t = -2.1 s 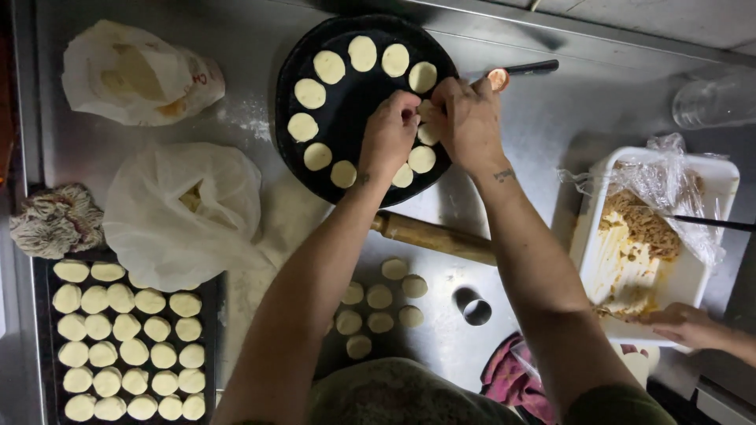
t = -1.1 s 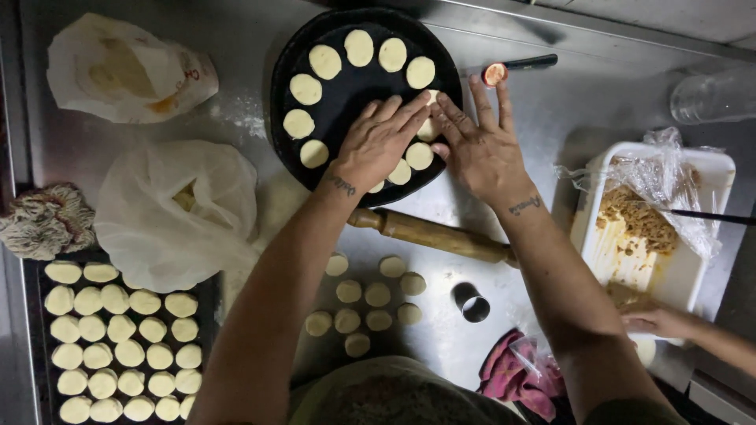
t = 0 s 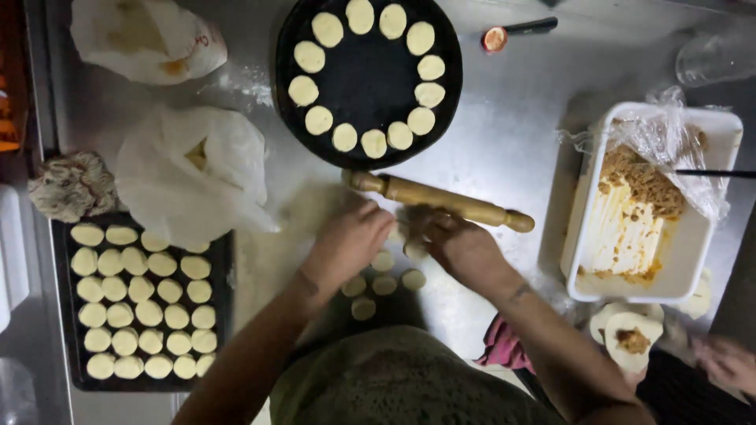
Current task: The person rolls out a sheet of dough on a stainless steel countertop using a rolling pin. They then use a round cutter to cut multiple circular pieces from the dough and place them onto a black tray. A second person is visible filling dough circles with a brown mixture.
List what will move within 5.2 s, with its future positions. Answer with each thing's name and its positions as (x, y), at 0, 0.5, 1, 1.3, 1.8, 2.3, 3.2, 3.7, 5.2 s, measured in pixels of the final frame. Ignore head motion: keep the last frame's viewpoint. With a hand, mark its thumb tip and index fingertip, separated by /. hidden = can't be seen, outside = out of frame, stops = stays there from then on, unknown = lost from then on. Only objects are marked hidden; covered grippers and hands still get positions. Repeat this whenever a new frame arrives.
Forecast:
pale dough round: (415, 248) (422, 230) (430, 210) (435, 198) (353, 60) (339, 50) (354, 48) stops
pale dough round: (396, 231) hidden hidden hidden hidden (343, 112) (340, 69) stops
pale dough round: (341, 230) (341, 230) (341, 230) (341, 230) (341, 230) (341, 230) (341, 230) (341, 230) (339, 246)
left hand: (391, 228)/(390, 219) (397, 236)/(397, 226) (401, 239)/(400, 231) (398, 247)/(408, 238) (401, 242)/(395, 246) (333, 111)/(324, 98) (329, 99)/(331, 77) (357, 111)/(342, 63) (307, 329)/(308, 328)
right hand: (423, 246)/(423, 231) (427, 264)/(421, 247) (431, 274)/(417, 258) (439, 199)/(434, 188) (349, 48)/(352, 39) (347, 76)/(344, 81) (356, 51)/(345, 42) (350, 89)/(337, 46) (350, 250)/(334, 239)

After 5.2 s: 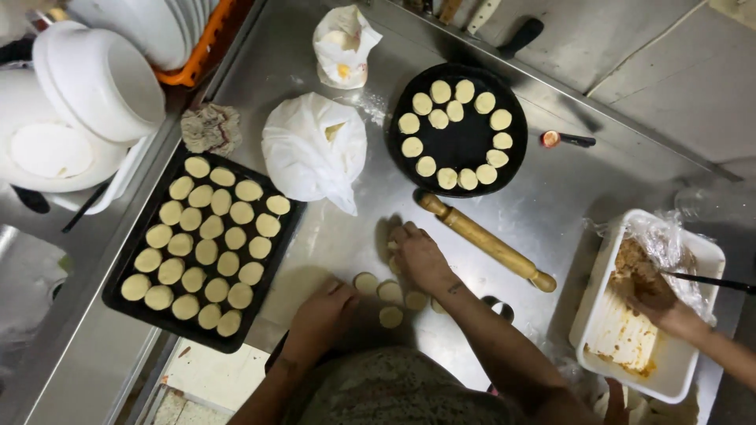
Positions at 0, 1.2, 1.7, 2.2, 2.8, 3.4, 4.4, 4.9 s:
pale dough round: (393, 246) hidden (426, 137) stops
pale dough round: (366, 283) (366, 283) (367, 283) (390, 254) (423, 214) (440, 156) stops
left hand: (356, 299)/(352, 302) (305, 315)/(296, 326) (356, 290)/(359, 272) (366, 290)/(363, 281) (378, 260)/(371, 244) (339, 284)/(340, 283) (370, 291)/(372, 281) (386, 300)/(389, 286)
right hand: (402, 251)/(393, 238) (452, 140)/(429, 123) (415, 176)/(417, 139) (378, 294)/(371, 265) (430, 214)/(423, 194) (441, 147)/(438, 132) (436, 183)/(436, 150) (424, 307)/(409, 288)

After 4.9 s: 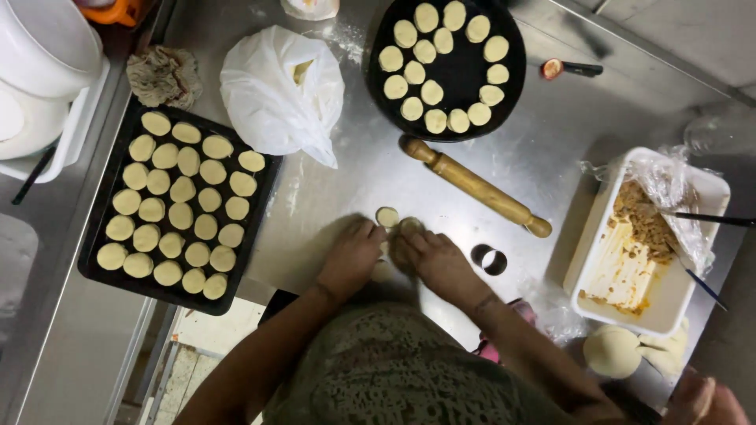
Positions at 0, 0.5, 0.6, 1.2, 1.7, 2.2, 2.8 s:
pale dough round: hidden hidden hidden (454, 140) (453, 96) (455, 93) hidden
pale dough round: (384, 248) (377, 250) (372, 252) (338, 267) (334, 245) (336, 238) (356, 224)
left hand: (377, 255)/(379, 241) (375, 260)/(378, 243) (371, 262)/(375, 247) (344, 267)/(342, 250) (341, 238)/(339, 230) (338, 227)/(339, 221) (354, 210)/(361, 204)
right hand: (415, 260)/(399, 242) (404, 262)/(399, 254) (403, 262)/(397, 253) (461, 147)/(455, 129) (457, 90)/(457, 68) (470, 92)/(470, 81) (442, 132)/(446, 88)

